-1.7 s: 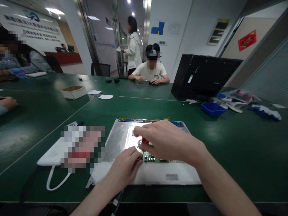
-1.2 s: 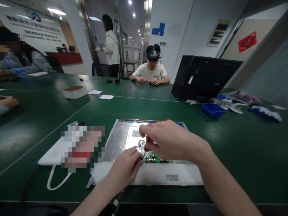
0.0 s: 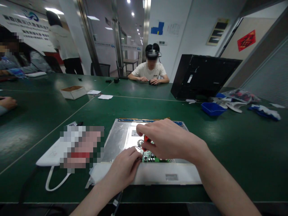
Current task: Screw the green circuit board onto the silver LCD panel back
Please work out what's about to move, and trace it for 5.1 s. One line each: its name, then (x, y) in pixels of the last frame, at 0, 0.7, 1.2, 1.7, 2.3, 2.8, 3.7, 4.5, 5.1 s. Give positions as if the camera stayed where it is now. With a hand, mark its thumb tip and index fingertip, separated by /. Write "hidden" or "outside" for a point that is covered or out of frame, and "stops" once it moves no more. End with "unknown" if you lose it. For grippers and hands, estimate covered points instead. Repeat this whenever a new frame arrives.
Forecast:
orange and black screwdriver: (146, 142) (145, 143) (144, 145) (145, 144) (143, 147) (142, 149) (143, 147) stops
right hand: (144, 143)/(142, 138) (135, 146)/(144, 141) (142, 146)/(139, 143) (138, 148)/(143, 145) (146, 149)/(141, 147) (145, 151)/(138, 149) (145, 150)/(138, 143) (141, 151)/(141, 144) (139, 152)/(144, 146)

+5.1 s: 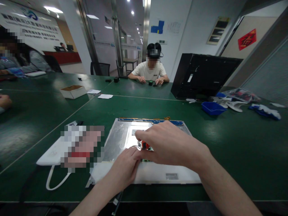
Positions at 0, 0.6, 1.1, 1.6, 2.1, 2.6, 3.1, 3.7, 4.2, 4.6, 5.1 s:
right hand: (139, 152)/(144, 146) (138, 151)/(144, 144) (143, 151)/(142, 146) (145, 150)/(140, 144) (143, 146)/(140, 142) (139, 147)/(143, 141) (138, 151)/(143, 145) (139, 152)/(141, 143) (144, 153)/(138, 146) (137, 147)/(145, 144) (138, 149)/(141, 141)

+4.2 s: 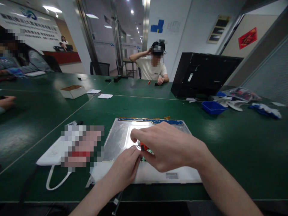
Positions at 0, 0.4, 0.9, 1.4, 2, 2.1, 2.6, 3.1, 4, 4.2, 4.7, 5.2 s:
orange and black screwdriver: (144, 148) (146, 142) (145, 142) (144, 144) (145, 143) (144, 144) (144, 142) (145, 142) (144, 146) (146, 142) (145, 144) (142, 145)
right hand: (143, 153)/(138, 145) (137, 147)/(144, 143) (137, 149)/(141, 141) (143, 148)/(139, 142) (144, 146)/(139, 141) (143, 148)/(139, 142) (144, 146)/(141, 142) (142, 145)/(142, 141) (139, 152)/(141, 144) (140, 148)/(142, 142) (141, 147)/(142, 144) (143, 146)/(141, 146)

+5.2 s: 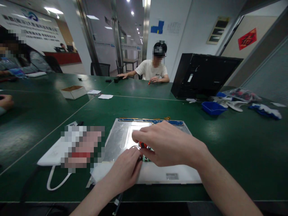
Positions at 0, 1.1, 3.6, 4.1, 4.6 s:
orange and black screwdriver: (143, 146) (145, 144) hidden hidden outside

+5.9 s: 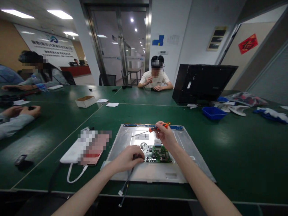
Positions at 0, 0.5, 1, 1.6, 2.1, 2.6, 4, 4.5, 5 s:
orange and black screwdriver: (152, 130) (155, 124) (160, 123) (149, 139) (147, 141) (148, 142) (146, 141) (146, 142) (147, 144)
right hand: (157, 124)/(159, 126) (157, 123)/(158, 122) (163, 123)/(167, 120) (146, 138)/(145, 127) (144, 143)/(144, 130) (143, 143)/(144, 130) (145, 144)/(144, 129) (143, 143)/(143, 131) (142, 147)/(143, 135)

